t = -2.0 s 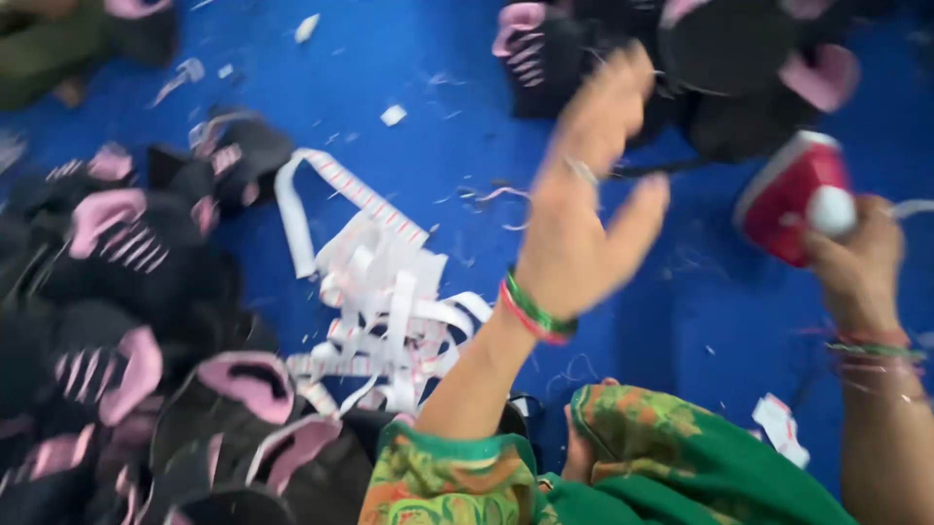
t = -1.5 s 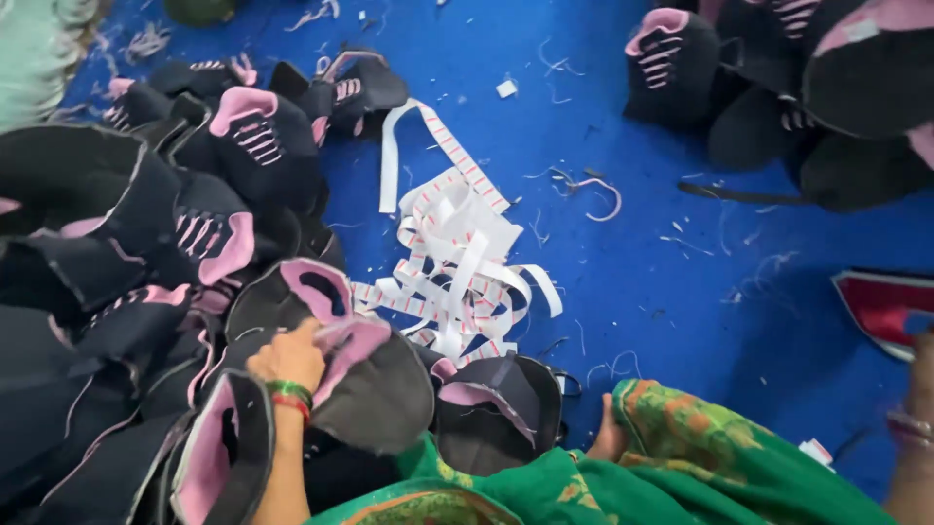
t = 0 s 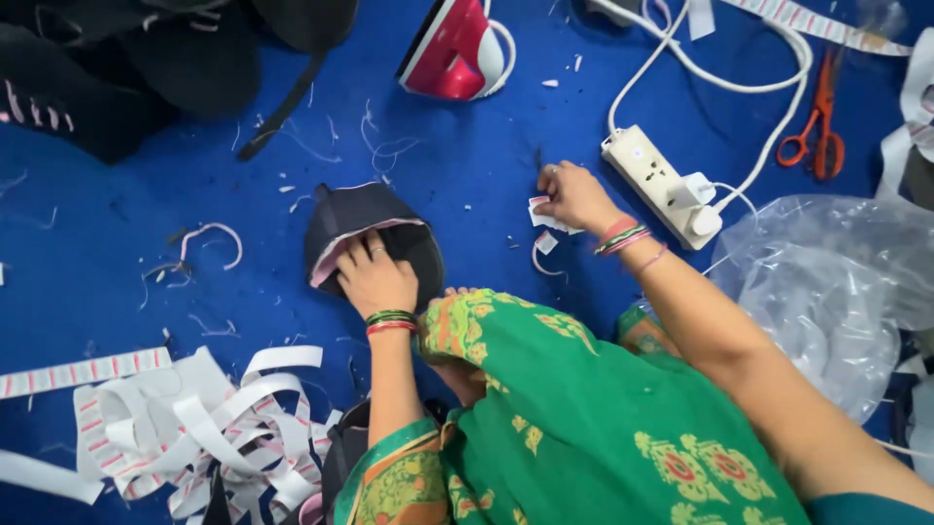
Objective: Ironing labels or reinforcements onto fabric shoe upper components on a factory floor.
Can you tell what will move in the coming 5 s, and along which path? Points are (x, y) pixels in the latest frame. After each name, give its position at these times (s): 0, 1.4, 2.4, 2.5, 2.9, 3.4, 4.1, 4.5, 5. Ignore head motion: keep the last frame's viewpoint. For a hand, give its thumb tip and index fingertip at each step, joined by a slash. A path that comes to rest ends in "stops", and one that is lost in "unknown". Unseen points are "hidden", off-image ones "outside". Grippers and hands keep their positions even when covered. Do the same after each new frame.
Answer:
red and white iron: (452, 51) (452, 51) (452, 51) (452, 51) (452, 51) (440, 49) (374, 184) (388, 194) (384, 193)
black shoe upper with pink lining: (375, 245) (355, 242) (340, 233) (336, 229) (320, 229) (324, 216) (316, 216) (326, 217) (320, 213)
small white label: (541, 207) (356, 222) (333, 214) (328, 206) (322, 199) (321, 191) (319, 186) (329, 190) (328, 192)
left hand: (395, 260)/(367, 227) (345, 219)/(343, 224) (353, 241)/(334, 213) (348, 234)/(330, 209) (340, 231)/(318, 206) (367, 225)/(314, 202) (365, 224)/(317, 194) (366, 227)/(324, 197) (351, 237)/(330, 213)
right hand: (540, 212)/(545, 196) (396, 233)/(357, 219) (378, 217)/(329, 211) (376, 211)/(328, 204) (368, 208)/(321, 193) (462, 91)/(486, 46) (359, 220)/(334, 180) (357, 210)/(337, 176) (341, 205)/(331, 174)

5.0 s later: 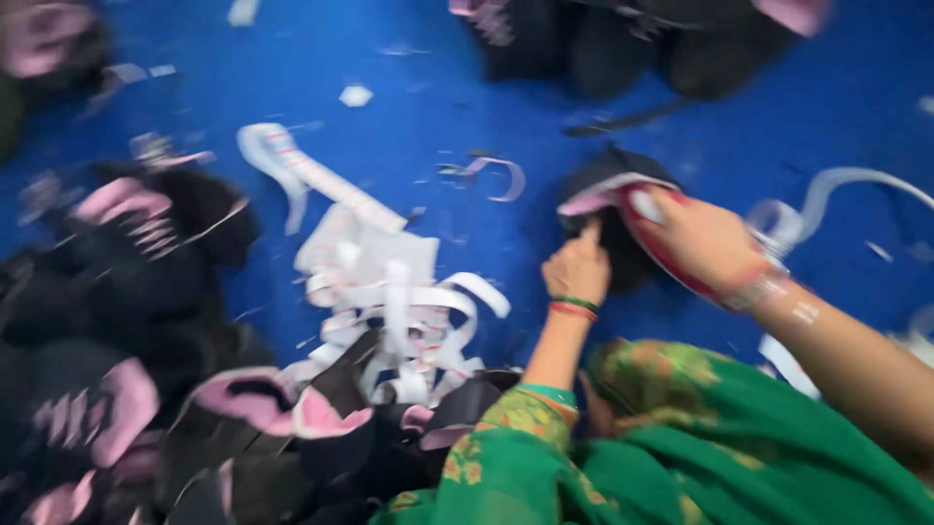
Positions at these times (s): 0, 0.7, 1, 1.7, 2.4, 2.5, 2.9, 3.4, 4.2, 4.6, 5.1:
red and white iron: (686, 241) (644, 248) (671, 257) (657, 247) (658, 243) (650, 241) (694, 272) (691, 283) (819, 203) stops
black shoe upper with pink lining: (616, 216) (602, 228) (593, 230) (593, 230) (597, 225) (594, 225) (594, 232) (595, 248) hidden hidden hidden
black shoe upper with pink lining: hidden (216, 179) (216, 179) (216, 179) (216, 179) (216, 179) (216, 179) (216, 179) (216, 179) (201, 158) (185, 156)
left hand: (594, 250)/(594, 222) (580, 250)/(558, 207) (575, 249)/(549, 208) (575, 249)/(551, 208) (578, 248)/(551, 206) (578, 250)/(552, 207) (575, 250)/(551, 207) (565, 247)/(557, 203) (299, 169)/(256, 153) (226, 172)/(217, 175) (165, 188)/(129, 150)
right hand: (642, 223)/(649, 197) (610, 230)/(620, 195) (634, 237)/(648, 204) (620, 229)/(634, 206) (613, 243)/(620, 212) (611, 237)/(620, 204) (643, 249)/(656, 219) (647, 254)/(654, 226) (585, 375)/(603, 347) unknown

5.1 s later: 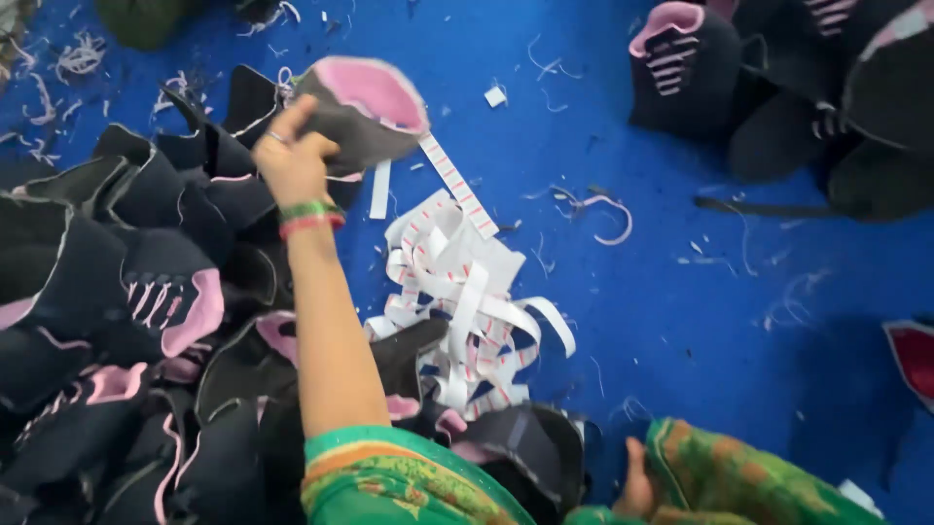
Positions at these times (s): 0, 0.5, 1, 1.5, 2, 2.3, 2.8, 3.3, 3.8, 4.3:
black shoe upper with pink lining: (358, 114) (749, 323) (714, 334) (724, 340) (728, 347) (728, 347) (728, 347) (710, 341) stops
black shoe upper with pink lining: hidden (363, 176) (392, 182) (399, 218) stops
black shoe upper with pink lining: hidden hidden (431, 240) (571, 266) (620, 288) (602, 298) (573, 272) (615, 273) (678, 274) (678, 274)
small white label: hidden hidden hidden hidden hidden hidden hidden (618, 352) (712, 327) (712, 322)
left hand: (323, 135)/(306, 90) (688, 362)/(681, 319) (389, 204)/(340, 174) (568, 396)/(578, 402) (524, 385)/(525, 368) (521, 384)/(516, 374) (533, 370)/(528, 362) (614, 347)/(620, 334) (706, 319)/(703, 308) (690, 330)/(709, 310)
right hand: (660, 455)/(693, 450) (785, 377)/(805, 360) (747, 360)/(770, 333) (774, 377)/(794, 369) (677, 365)/(691, 342) (619, 318)/(642, 300) (585, 263)/(586, 241) (687, 386)/(712, 344) (697, 404)/(738, 342) (704, 392)/(732, 324)

